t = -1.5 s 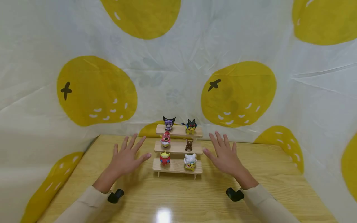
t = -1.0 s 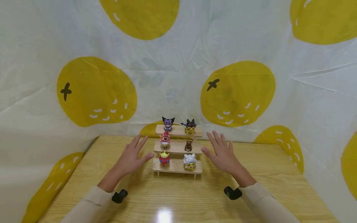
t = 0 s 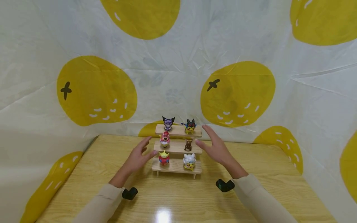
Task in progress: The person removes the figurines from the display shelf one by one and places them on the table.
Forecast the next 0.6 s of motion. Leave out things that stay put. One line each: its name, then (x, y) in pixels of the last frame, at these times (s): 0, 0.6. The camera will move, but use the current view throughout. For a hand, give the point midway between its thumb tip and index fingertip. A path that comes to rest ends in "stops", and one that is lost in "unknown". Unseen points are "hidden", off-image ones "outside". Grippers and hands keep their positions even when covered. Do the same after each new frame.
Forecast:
right hand: (203, 133) (198, 126)

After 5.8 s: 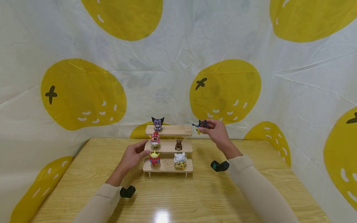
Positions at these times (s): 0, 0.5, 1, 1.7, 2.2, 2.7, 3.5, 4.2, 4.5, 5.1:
yellow figurine with black eared hat: (202, 126) (206, 127) (210, 128) (214, 130) (217, 132) (218, 134) (220, 137) (222, 137) (223, 138) (224, 140)
right hand: (204, 125) (207, 126) (211, 127) (217, 129) (219, 131) (220, 133) (222, 136) (223, 137) (224, 137) (226, 139)

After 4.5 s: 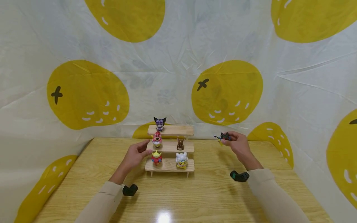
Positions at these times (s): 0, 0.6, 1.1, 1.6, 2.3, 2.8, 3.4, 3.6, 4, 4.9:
yellow figurine with black eared hat: (224, 138) (226, 140) (226, 142) (227, 143) (227, 145) (227, 146) (228, 147) stops
right hand: (226, 138) (228, 139) (229, 141) (230, 143) (229, 144) (229, 145) (230, 146) (231, 147) stops

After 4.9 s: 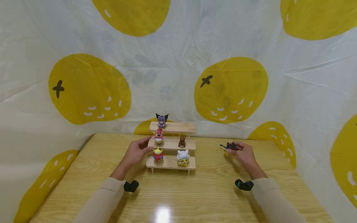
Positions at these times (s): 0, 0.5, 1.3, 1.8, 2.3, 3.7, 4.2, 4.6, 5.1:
right hand: (232, 148) (232, 148) (231, 148) (231, 148) (230, 149) (229, 150) (229, 152) (231, 148) (232, 140)

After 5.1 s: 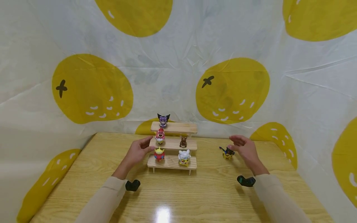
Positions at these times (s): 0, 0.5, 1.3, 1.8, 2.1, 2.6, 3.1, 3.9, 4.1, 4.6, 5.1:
right hand: (233, 141) (227, 137) (215, 131) (205, 128) (200, 127) (193, 125) (188, 123) (178, 121) (176, 121) (171, 120) (167, 118)

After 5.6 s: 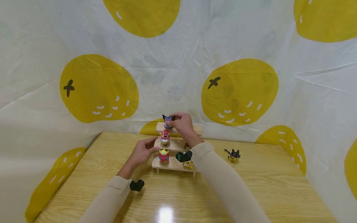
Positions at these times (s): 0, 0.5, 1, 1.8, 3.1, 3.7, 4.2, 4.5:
purple figurine with pointed black ears: (168, 121) (169, 122) (171, 122) (175, 122) (182, 121) (185, 121) (188, 121) (190, 121)
right hand: (170, 119) (171, 119) (172, 119) (176, 119) (183, 119) (186, 119) (190, 119) (192, 119)

